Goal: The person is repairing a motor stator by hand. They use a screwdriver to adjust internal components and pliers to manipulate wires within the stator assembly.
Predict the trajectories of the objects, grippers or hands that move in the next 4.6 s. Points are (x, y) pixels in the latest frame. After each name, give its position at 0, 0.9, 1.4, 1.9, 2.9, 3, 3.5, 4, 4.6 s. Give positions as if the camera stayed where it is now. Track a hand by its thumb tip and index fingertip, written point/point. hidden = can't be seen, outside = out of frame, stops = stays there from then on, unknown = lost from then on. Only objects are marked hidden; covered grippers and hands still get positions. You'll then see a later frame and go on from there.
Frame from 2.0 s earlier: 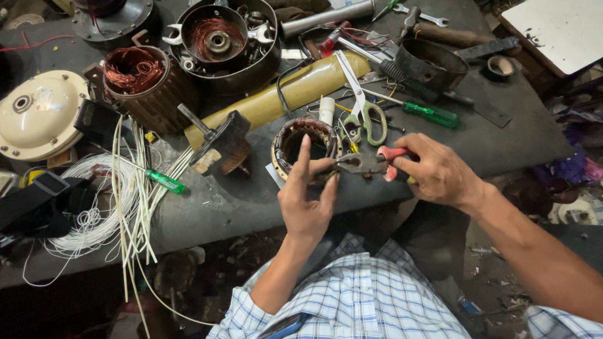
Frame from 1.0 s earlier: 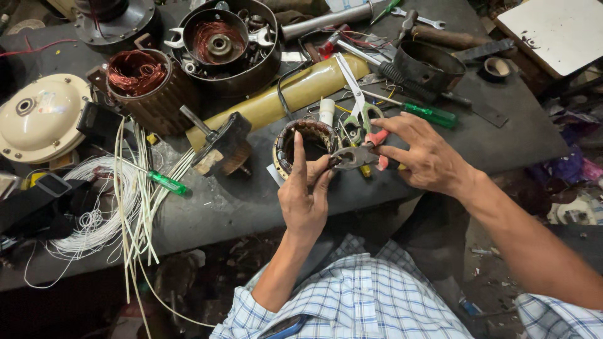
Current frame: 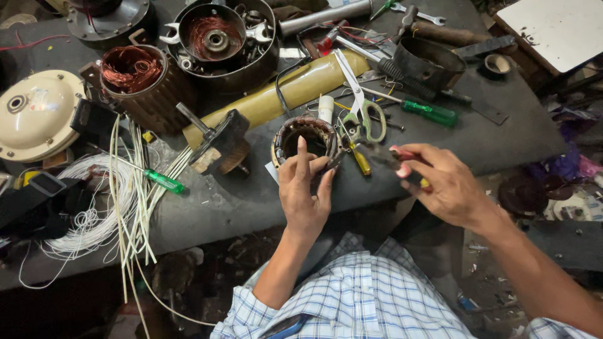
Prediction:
red-handled pliers: (399, 164) (376, 158) (375, 165) (367, 170) (362, 184) (363, 184) (362, 192) (363, 194) (367, 190)
small ring-shaped motor stator: (304, 148) (303, 150) (300, 150) (296, 148) (290, 148) stops
left hand: (330, 170)/(300, 139) (319, 174)/(280, 138) (317, 175)/(285, 136) (310, 175)/(274, 136) (306, 177)/(273, 134) (306, 177)/(272, 134) (308, 176)/(271, 133) stops
right hand: (399, 182)/(400, 167) (397, 170)/(378, 161) (398, 175)/(378, 166) (390, 189)/(369, 177) (388, 210)/(366, 189) (388, 212)/(365, 188) (376, 220)/(366, 200) (374, 223)/(366, 201) (374, 216)/(369, 198)

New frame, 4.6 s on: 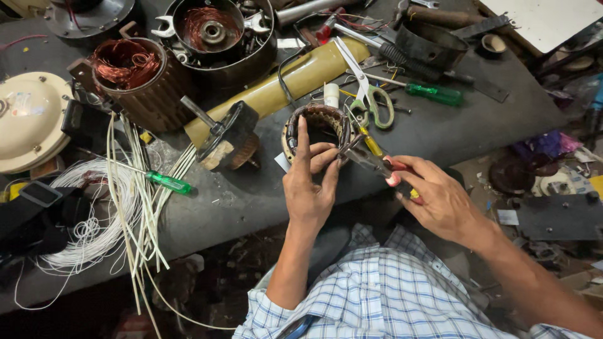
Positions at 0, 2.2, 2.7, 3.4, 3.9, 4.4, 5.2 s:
red-handled pliers: (391, 172) hidden (410, 147) hidden hidden (389, 133) (399, 128)
small ring-shaped motor stator: (317, 136) (328, 112) (327, 132) (330, 124) (321, 125) (320, 120) (335, 112)
left hand: (337, 161)/(299, 118) (360, 127)/(353, 113) (360, 147)/(354, 130) (360, 135)/(353, 127) (332, 142)/(337, 143) (348, 143)/(349, 134) (358, 129)/(358, 114)

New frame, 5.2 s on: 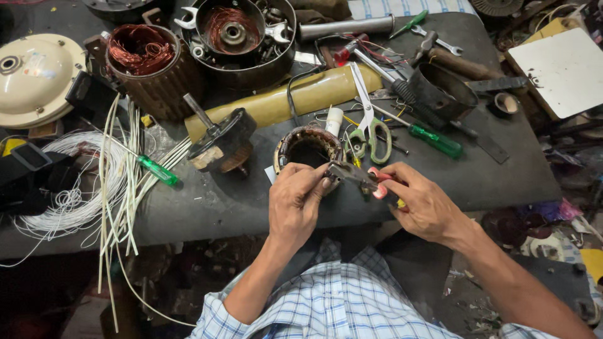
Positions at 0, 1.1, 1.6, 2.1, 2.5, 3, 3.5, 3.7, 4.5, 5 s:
red-handled pliers: (377, 184) (376, 193) (391, 188) (401, 164) (416, 169) stops
small ring-shaped motor stator: (309, 157) (311, 159) (313, 161) (315, 162) (318, 160) (317, 160) (320, 161) stops
left hand: (328, 180)/(332, 165) (327, 182)/(331, 165) (330, 183)/(333, 166) (334, 183)/(337, 167) (332, 184)/(336, 164) (339, 179)/(335, 166) (340, 183)/(340, 169) (341, 182)/(343, 166) (342, 182)/(344, 166) (341, 184)/(344, 154)
right hand: (391, 207)/(377, 188) (391, 214)/(381, 199) (401, 210)/(391, 193) (401, 183)/(406, 155) (343, 178)/(340, 161) (339, 176)/(340, 165) (352, 171)/(345, 166) (353, 170)/(346, 163) (361, 171)/(352, 166) (378, 160)/(372, 148)

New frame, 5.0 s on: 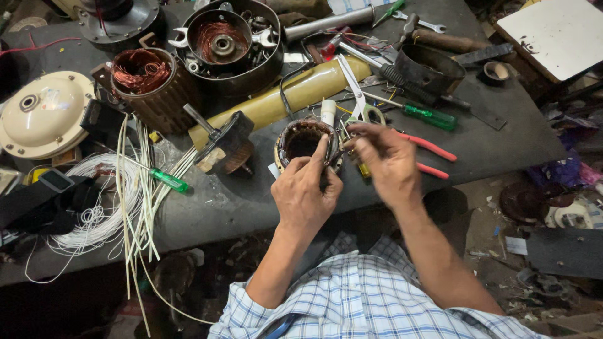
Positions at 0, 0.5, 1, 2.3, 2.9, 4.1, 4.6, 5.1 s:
red-handled pliers: (396, 143) (396, 143) (396, 143) (396, 143) (388, 143) (385, 187) (378, 192) (373, 194)
yellow-handled screwdriver: (359, 161) (361, 145) (368, 171) (370, 159) (383, 108) stops
left hand: (329, 169)/(326, 141) (327, 167)/(329, 149) (334, 166)/(332, 152) (331, 168)/(311, 131) (331, 167)/(305, 127) stops
right hand: (360, 143)/(354, 133) (367, 160)/(362, 134) (371, 183)/(364, 164) (379, 169)/(369, 152) (390, 154)/(392, 129) (392, 208)/(385, 188) (383, 217)/(374, 204) (380, 217)/(372, 208)

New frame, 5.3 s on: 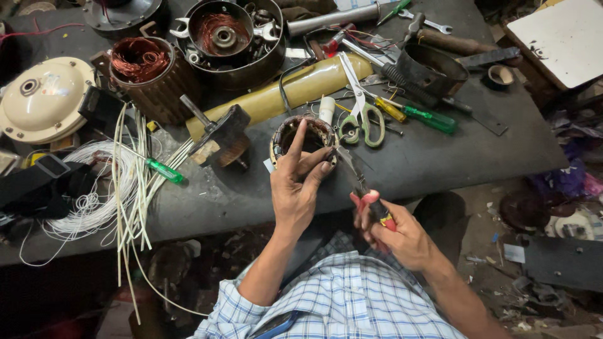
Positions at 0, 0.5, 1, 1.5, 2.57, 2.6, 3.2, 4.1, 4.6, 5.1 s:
red-handled pliers: (365, 196) (357, 203) (351, 205) (351, 207) (328, 221) (327, 220) (331, 215) (328, 221) (344, 210) (362, 203)
left hand: (328, 165)/(303, 123) (327, 163)/(299, 122) (325, 163)/(302, 116) (333, 154)/(311, 115) (299, 168)/(290, 111) (301, 168)/(288, 112) (297, 160)/(287, 123) (297, 164)/(251, 114) (323, 174)/(298, 125) (328, 168)/(300, 123)
right hand: (370, 228)/(361, 218) (370, 229)/(372, 235) (362, 237)/(361, 236) (354, 237)/(339, 226) (337, 255)/(334, 253) (336, 254)/(332, 253) (333, 244)/(319, 217) (338, 255)/(340, 256) (352, 247)/(348, 246) (369, 235)/(355, 220)

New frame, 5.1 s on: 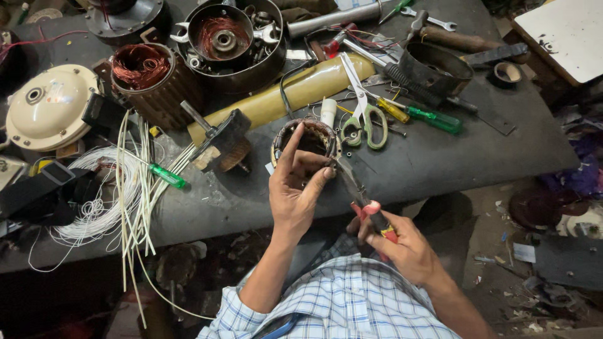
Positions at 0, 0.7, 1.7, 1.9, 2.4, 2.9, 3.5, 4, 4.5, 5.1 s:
red-handled pliers: (366, 206) (381, 190) (380, 168) (383, 167) (380, 173) (381, 174) (381, 178) (382, 176) (379, 186) (373, 194)
right hand: (373, 239)/(359, 224) (395, 218)/(383, 193) (404, 179)/(384, 171) (409, 179)/(386, 171) (404, 186)/(381, 174) (407, 191)/(380, 170) (407, 198)/(377, 174) (402, 197)/(379, 177) (385, 212)/(376, 196) (382, 222)/(375, 200)

